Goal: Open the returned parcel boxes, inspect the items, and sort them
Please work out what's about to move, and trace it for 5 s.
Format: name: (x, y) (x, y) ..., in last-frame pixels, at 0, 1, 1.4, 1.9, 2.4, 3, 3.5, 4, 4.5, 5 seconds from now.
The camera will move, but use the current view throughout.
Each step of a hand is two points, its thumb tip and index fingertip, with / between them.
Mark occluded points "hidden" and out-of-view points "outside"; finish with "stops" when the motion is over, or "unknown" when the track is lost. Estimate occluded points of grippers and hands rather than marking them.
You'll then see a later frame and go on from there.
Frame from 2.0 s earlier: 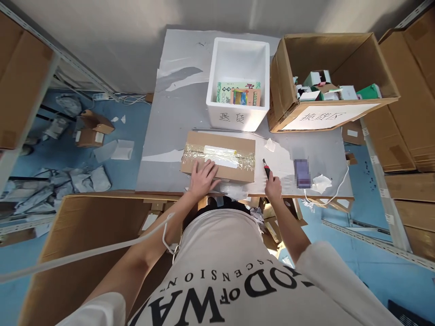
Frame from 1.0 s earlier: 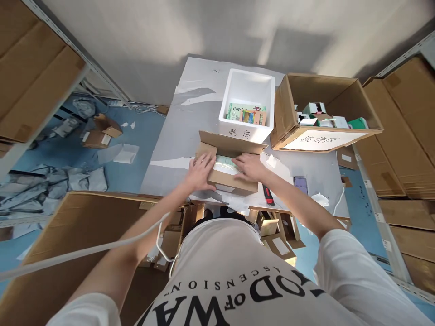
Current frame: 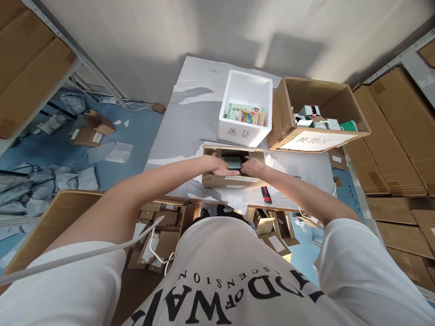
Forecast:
taped cardboard parcel with white label: (233, 168) (233, 169) (231, 168) (231, 168) (231, 168) (231, 168) (231, 168) (230, 168) (233, 162) (231, 146)
crumpled white packing paper: (229, 175) (227, 175) (219, 179) (221, 179) (231, 162) (160, 167) (183, 171) (175, 166) stops
green and white product box: (232, 163) (232, 163) (232, 163) (232, 163) (232, 163) (232, 163) (221, 161) (219, 163) (218, 158) (247, 177)
left hand: (236, 175)/(225, 173) (220, 174)/(215, 166) (220, 172)/(227, 168) (216, 174)/(216, 179) (221, 152)/(220, 155) (155, 164)/(149, 159) (189, 168)/(181, 152) (224, 199)/(222, 182) (225, 187)/(221, 181) (223, 166)/(224, 155)
right hand: (244, 172)/(245, 175) (243, 180)/(237, 176) (231, 178)/(219, 184) (226, 181)/(225, 185) (241, 162)/(243, 159) (161, 165)/(156, 163) (239, 165)/(235, 159) (236, 171)/(233, 159) (221, 162)/(218, 150) (246, 187)/(243, 171)

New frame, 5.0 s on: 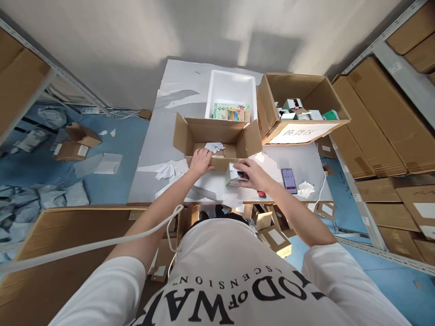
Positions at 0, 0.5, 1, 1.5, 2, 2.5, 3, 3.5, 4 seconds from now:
green and white product box: (237, 175) (231, 187) (230, 188) (229, 187) (229, 187) (234, 189) stops
pink bottle: hidden hidden hidden hidden (234, 178) (232, 160) (230, 159) (227, 158) (228, 162)
left hand: (214, 166)/(213, 155) (229, 192)/(232, 184) (229, 190)/(226, 180) (232, 192)/(224, 174) (232, 192)/(225, 174) (226, 187)/(220, 172) (222, 182)/(222, 174) (229, 183)/(216, 174) (212, 178)/(227, 180)
right hand: (237, 184)/(233, 169) (233, 190)/(229, 183) (234, 187)/(226, 180) (234, 185)/(228, 182) (240, 184)/(232, 171) (244, 128)/(231, 134) (243, 125)/(226, 131) (237, 133)/(236, 132) (246, 136)/(234, 132)

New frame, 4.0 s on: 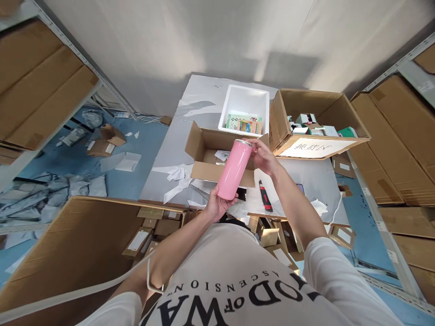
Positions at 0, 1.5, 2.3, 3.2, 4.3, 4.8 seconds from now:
green and white product box: (239, 197) (234, 201) (235, 205) (237, 203) (236, 201) (247, 205)
pink bottle: (235, 170) (250, 183) (238, 194) (237, 198) hidden hidden
left hand: (218, 184)/(233, 188) (235, 202)/(235, 197) (231, 202)/(234, 196) (236, 202)/(236, 193) (235, 198)/(231, 189) (226, 201)/(226, 191)
right hand: (254, 147)/(244, 142) (262, 173)/(268, 165) (241, 199)/(239, 191) (241, 205)/(236, 199) (237, 206)/(231, 194) (246, 203)/(240, 193)

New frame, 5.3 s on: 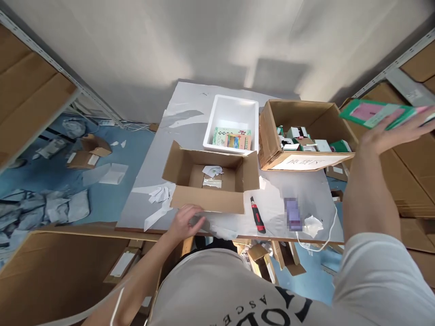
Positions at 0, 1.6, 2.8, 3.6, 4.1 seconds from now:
taped cardboard parcel with white label: (211, 178) (212, 186) (212, 201) stops
red and black utility knife: (258, 216) (258, 216) (258, 216) (267, 201) (189, 194)
green and white product box: (381, 115) (311, 133) stops
left hand: (202, 218)/(204, 215) (181, 199)/(181, 198) (191, 210)/(177, 194) (196, 213)/(195, 203) (194, 215)/(194, 203)

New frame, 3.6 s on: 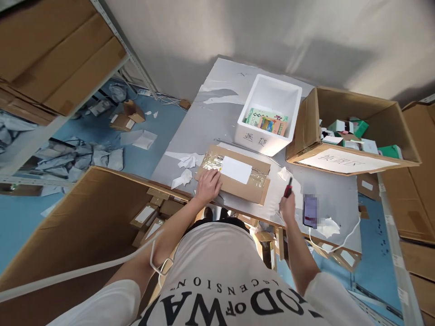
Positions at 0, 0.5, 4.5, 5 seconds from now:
red and black utility knife: (288, 189) (221, 162) (309, 301) (299, 242)
small crumpled paper scrap: (246, 145) (246, 145) (246, 145) (263, 201)
left hand: (221, 181)/(222, 173) (219, 183)/(221, 173) (262, 242)/(263, 237) (256, 217)/(262, 196)
right hand: (283, 196)/(287, 187) (230, 166)/(214, 162) (306, 290)/(307, 297) unknown

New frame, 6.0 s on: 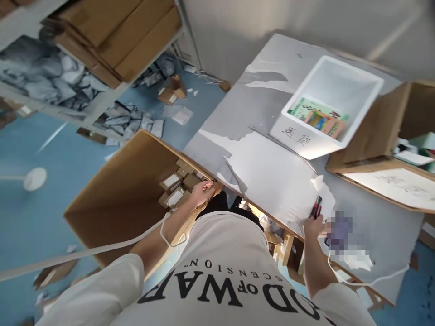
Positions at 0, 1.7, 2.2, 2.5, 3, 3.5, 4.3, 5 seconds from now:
sealed cardboard parcel with yellowish tape: hidden (190, 204) (177, 203) (167, 194) (164, 192) (167, 195) (167, 193) (164, 196)
left hand: (214, 189)/(213, 184) (179, 202)/(178, 207) (167, 213)/(167, 213) (161, 212)/(164, 209) (159, 201)/(156, 202) (161, 206)/(158, 205) (155, 204)/(159, 202) (151, 209)/(158, 204)

